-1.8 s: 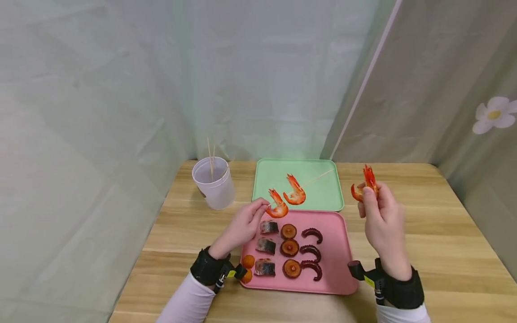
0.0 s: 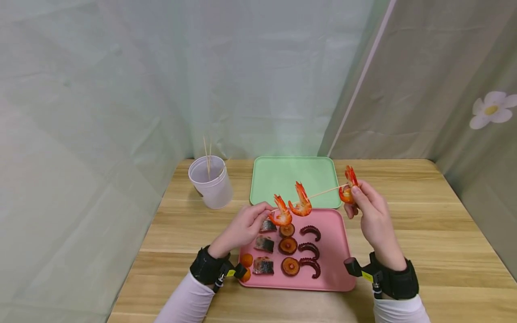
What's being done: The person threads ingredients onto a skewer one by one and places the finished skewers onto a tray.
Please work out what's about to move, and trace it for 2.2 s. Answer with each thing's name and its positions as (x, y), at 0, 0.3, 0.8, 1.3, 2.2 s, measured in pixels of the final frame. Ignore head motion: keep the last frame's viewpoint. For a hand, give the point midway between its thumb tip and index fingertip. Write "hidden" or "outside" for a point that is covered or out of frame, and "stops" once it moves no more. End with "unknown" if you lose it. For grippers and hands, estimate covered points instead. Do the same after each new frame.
orange shrimp: (349, 187) (347, 187) (348, 188) (339, 191) (324, 197)
right hand: (341, 190) (340, 191) (340, 192) (330, 197) (315, 209)

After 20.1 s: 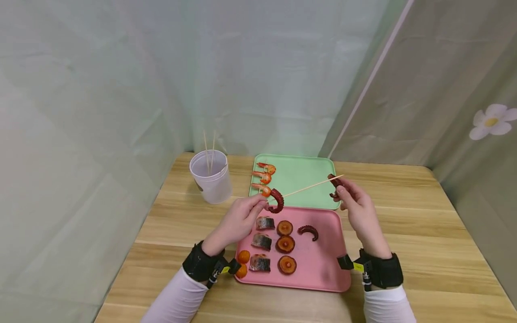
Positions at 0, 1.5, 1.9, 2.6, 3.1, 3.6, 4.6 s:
bamboo skewer: (304, 188) (304, 193) (303, 192) (305, 196) (311, 201) (311, 201) (307, 195)
dark red octopus tentacle: (335, 185) (345, 180) (342, 181) (316, 193) (301, 203) (301, 202) (295, 199)
right hand: (328, 183) (337, 179) (336, 180) (305, 200) (287, 211) (288, 211) (291, 209)

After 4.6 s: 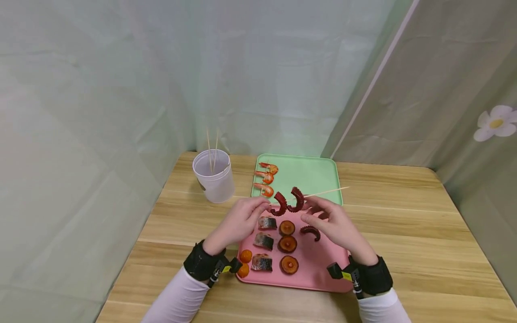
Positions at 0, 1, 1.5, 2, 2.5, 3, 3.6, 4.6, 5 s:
dark red octopus tentacle: (312, 231) (310, 230) (310, 229) (310, 230) (312, 226) (320, 208) (337, 187) (339, 185) (331, 190)
right hand: (294, 209) (303, 231) (301, 233) (304, 233) (305, 229) (309, 210) (327, 189) (330, 185) (315, 196)

